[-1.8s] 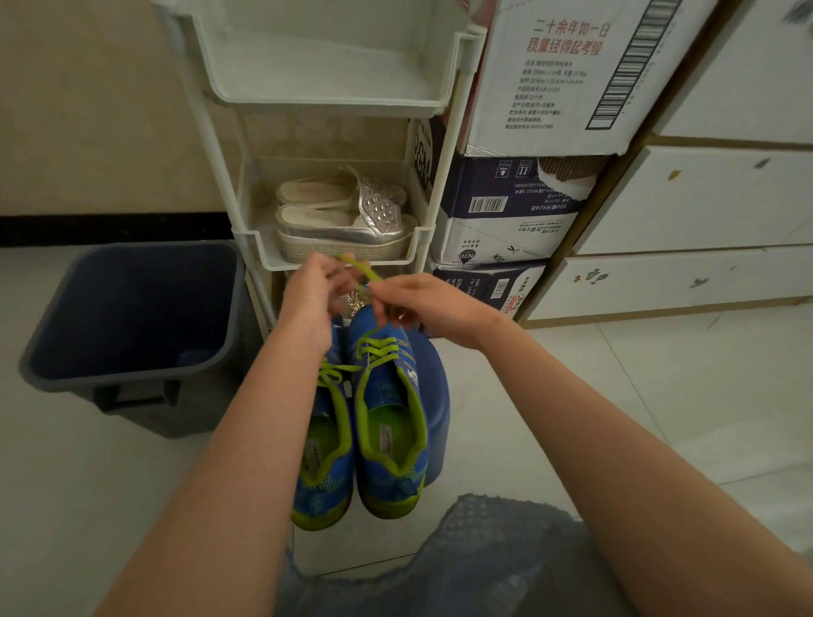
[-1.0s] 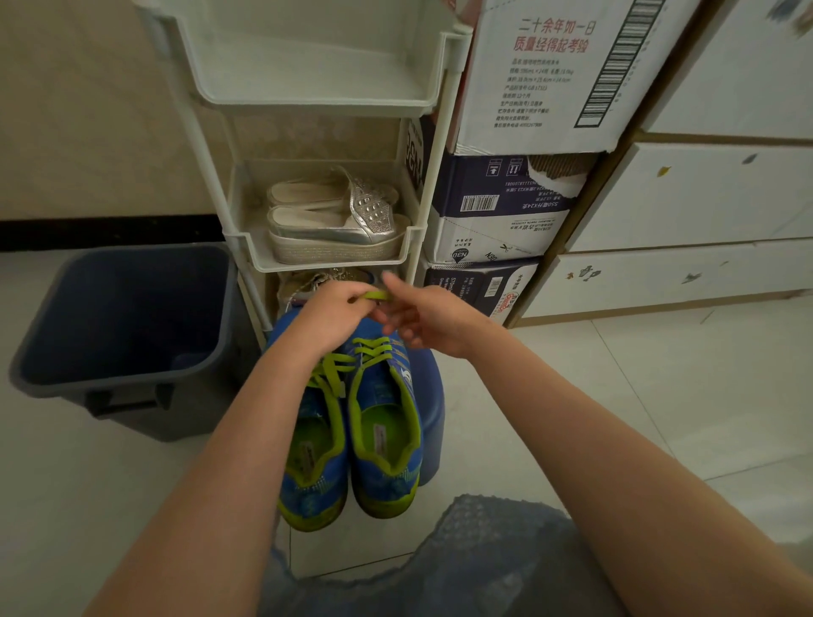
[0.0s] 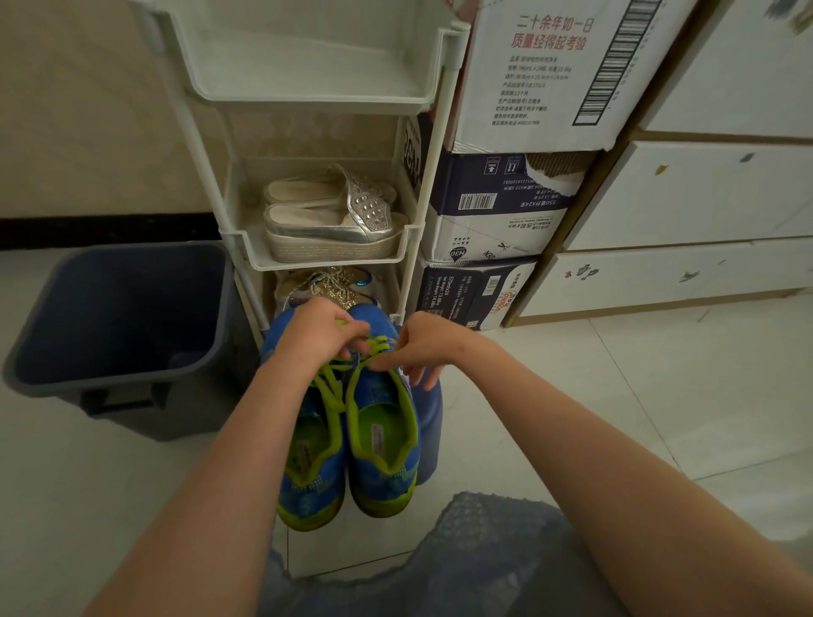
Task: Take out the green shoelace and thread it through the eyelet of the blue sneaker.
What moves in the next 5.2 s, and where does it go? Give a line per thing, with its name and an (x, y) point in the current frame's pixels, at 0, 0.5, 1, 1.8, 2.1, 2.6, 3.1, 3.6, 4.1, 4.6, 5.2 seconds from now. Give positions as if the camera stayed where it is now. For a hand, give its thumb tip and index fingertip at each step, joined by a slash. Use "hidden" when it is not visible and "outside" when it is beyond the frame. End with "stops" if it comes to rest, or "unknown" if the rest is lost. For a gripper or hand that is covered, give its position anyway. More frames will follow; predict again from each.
green shoelace: (370, 347) (379, 347) (381, 347) (380, 346) (384, 346) (378, 353) (382, 357) (381, 356) (383, 357) (365, 353) (359, 354)
left hand: (369, 321)/(368, 335) (380, 358)/(381, 363) (377, 354)/(373, 361) (382, 353)/(378, 358) (383, 351)/(383, 361) (339, 303)/(351, 318) (346, 351)/(354, 344) (350, 353)/(352, 337) (359, 353)/(357, 343) (349, 374)/(338, 368) (338, 372)/(342, 377)
right hand: (369, 365)/(397, 372) (406, 366)/(406, 367) (410, 365)/(406, 366) (409, 366)/(405, 368) (402, 360)/(397, 371) (460, 340)/(444, 342) (453, 309)/(452, 311) (416, 361)/(421, 373) (426, 325)/(441, 337) (380, 358)/(368, 362) (364, 368)/(361, 370)

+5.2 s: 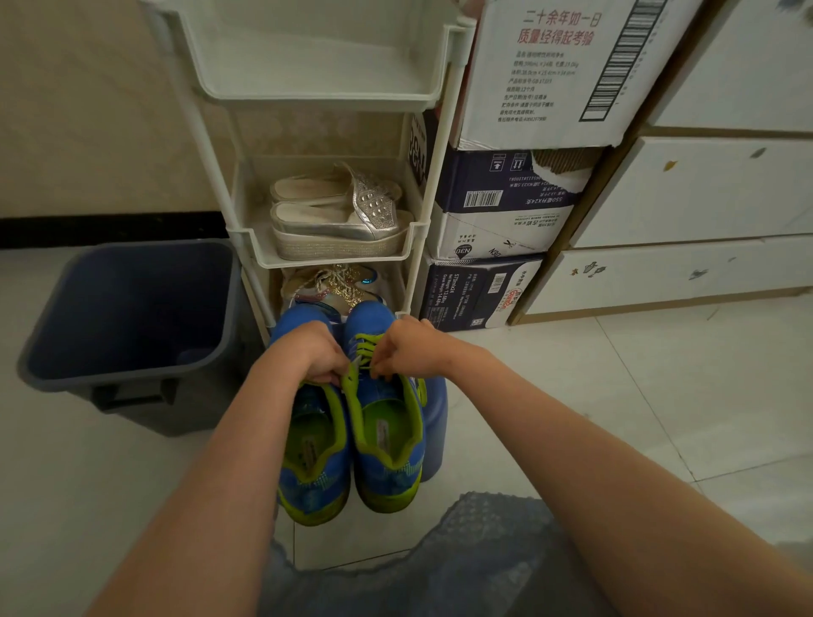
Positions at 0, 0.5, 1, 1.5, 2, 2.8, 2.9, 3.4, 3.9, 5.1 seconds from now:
left hand: (343, 369)/(347, 373) (341, 366)/(355, 372) (349, 372)/(341, 368) (222, 336)/(203, 331) (357, 362)/(366, 361) (344, 351)/(331, 347) (349, 356)/(335, 353) (350, 365)/(336, 356) (346, 353)/(337, 358) (359, 301)/(371, 280)
right hand: (369, 365)/(367, 367) (359, 361)/(359, 371) (360, 358)/(367, 366) (410, 331)/(413, 343) (405, 352)/(398, 353) (377, 351)/(375, 352) (369, 355)/(370, 359) (364, 355)/(365, 359) (354, 335)/(345, 339) (384, 247)/(363, 260)

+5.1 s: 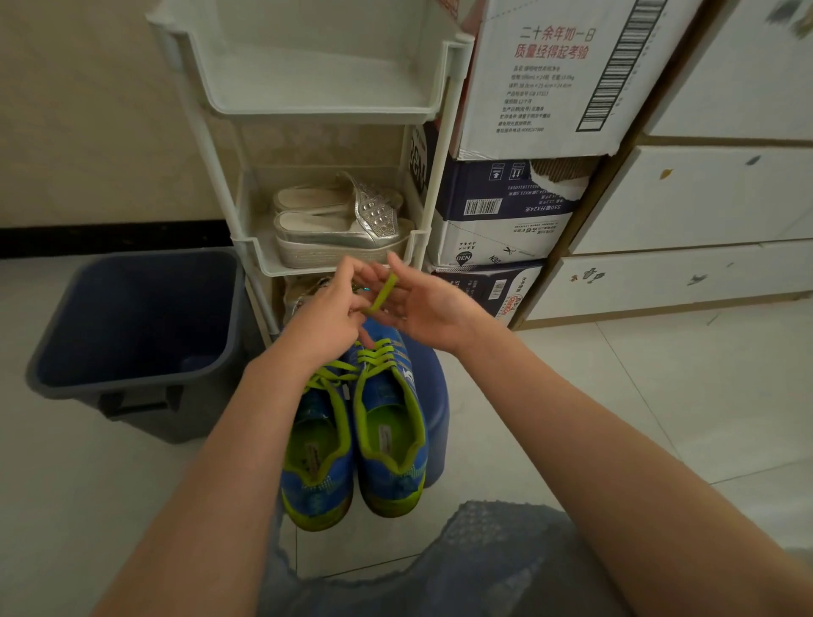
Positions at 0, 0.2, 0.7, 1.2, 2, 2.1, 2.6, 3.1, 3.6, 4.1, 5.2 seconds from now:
green shoelace: (373, 352) (374, 352) (366, 354) (360, 363) (364, 363) (366, 356) (374, 359) (390, 350) (386, 350) (390, 350) (383, 360)
left hand: (362, 309)/(373, 288) (343, 321)/(352, 294) (308, 349)/(309, 347) (360, 280)/(376, 320) (370, 288)/(381, 283) (370, 294)/(380, 291) (383, 335)/(379, 333) (403, 357)/(395, 353) (396, 364)/(391, 363) (396, 358)/(396, 364) (339, 348)/(347, 350)
right hand: (386, 256)/(365, 268) (384, 266)/(366, 274) (411, 273)/(402, 280) (350, 347)/(340, 351) (364, 351)/(376, 354) (377, 359)/(406, 365) (415, 374)/(418, 387) (416, 378)/(410, 379) (415, 376)/(410, 379) (410, 366)/(409, 376) (443, 345)/(447, 352)

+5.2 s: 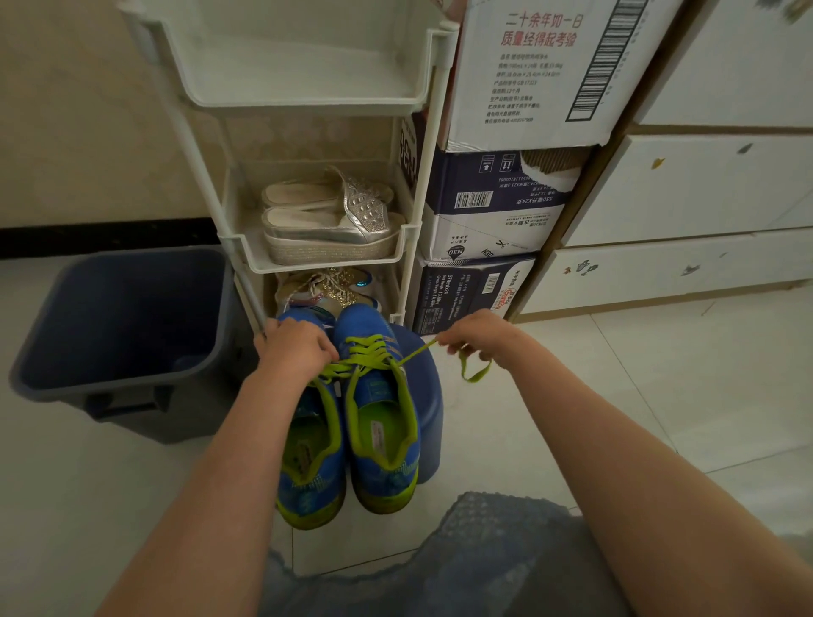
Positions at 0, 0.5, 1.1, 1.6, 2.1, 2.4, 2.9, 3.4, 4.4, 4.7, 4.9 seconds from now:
green shoelace: (375, 356) (375, 356) (384, 359) (380, 357) (380, 357) (391, 362) (389, 361) (379, 357) (354, 353) stops
left hand: (330, 345)/(338, 347) (338, 351)/(340, 340) (350, 356)/(343, 352) (354, 370)/(355, 356) (349, 355)/(355, 353) (356, 352)/(370, 354) (342, 349)/(363, 357) (368, 374)/(343, 385) (345, 377)/(340, 385) stops
right hand: (435, 340)/(439, 347) (401, 343)/(404, 356) (436, 378)/(439, 375) (408, 362)/(403, 361) (405, 363)/(406, 369) (423, 362)/(420, 368) (449, 358)/(445, 365) (393, 308)/(394, 322) (352, 382)/(356, 372) (346, 381)/(352, 375) (348, 385)/(351, 378)

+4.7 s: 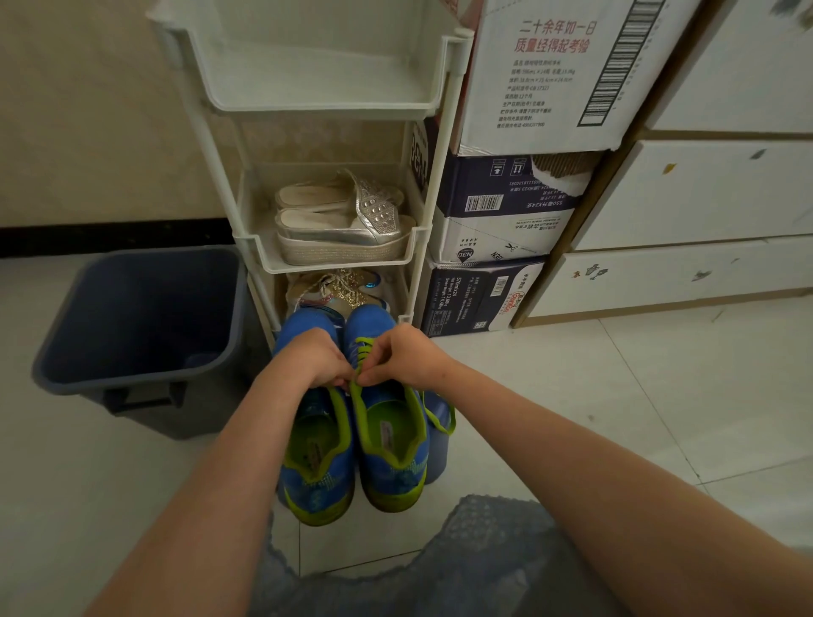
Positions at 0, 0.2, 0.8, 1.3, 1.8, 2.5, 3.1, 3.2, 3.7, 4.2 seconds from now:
green shoelace: (363, 352) (363, 352) (364, 352) (368, 354) (365, 356) (371, 359) (370, 363) stops
left hand: (357, 379)/(349, 386) (356, 380)/(349, 385) (356, 381)/(348, 389) (357, 377)/(349, 387) (360, 370)/(355, 382) (352, 380)/(351, 382) (242, 363)/(227, 363) (232, 367)/(219, 372) (351, 379)/(360, 376) (274, 367)/(247, 359)
right hand: (357, 380)/(363, 374) (359, 383)/(361, 377) (360, 383)/(367, 374) (374, 386)/(365, 368) (375, 389)/(374, 358) (385, 370)/(377, 348) (409, 358)/(411, 361) (402, 363)/(401, 360) (393, 357)/(408, 365) (421, 340)/(424, 355)

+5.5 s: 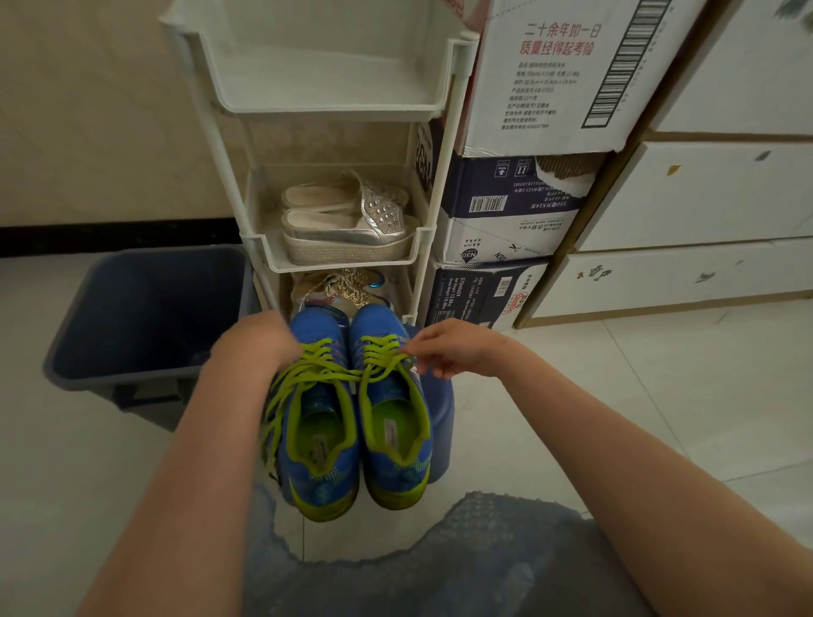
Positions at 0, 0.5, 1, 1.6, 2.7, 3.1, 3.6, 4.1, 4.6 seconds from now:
green shoelace: (379, 359) (378, 357) (361, 372) (376, 349) (382, 362) (389, 359) (396, 349) stops
left hand: (295, 352)/(282, 353) (358, 376)/(362, 373) (326, 380)/(307, 362) (359, 333)/(364, 337) (397, 330)/(394, 328) (382, 355)/(386, 353) (402, 363)/(401, 363) (405, 364)/(406, 370) (401, 364)/(398, 375)
right hand: (405, 346)/(402, 357) (393, 352)/(394, 360) (351, 353)/(352, 352) (365, 303)/(375, 305) (389, 317)/(388, 325) (401, 385)/(421, 385) (425, 377)/(424, 380) stops

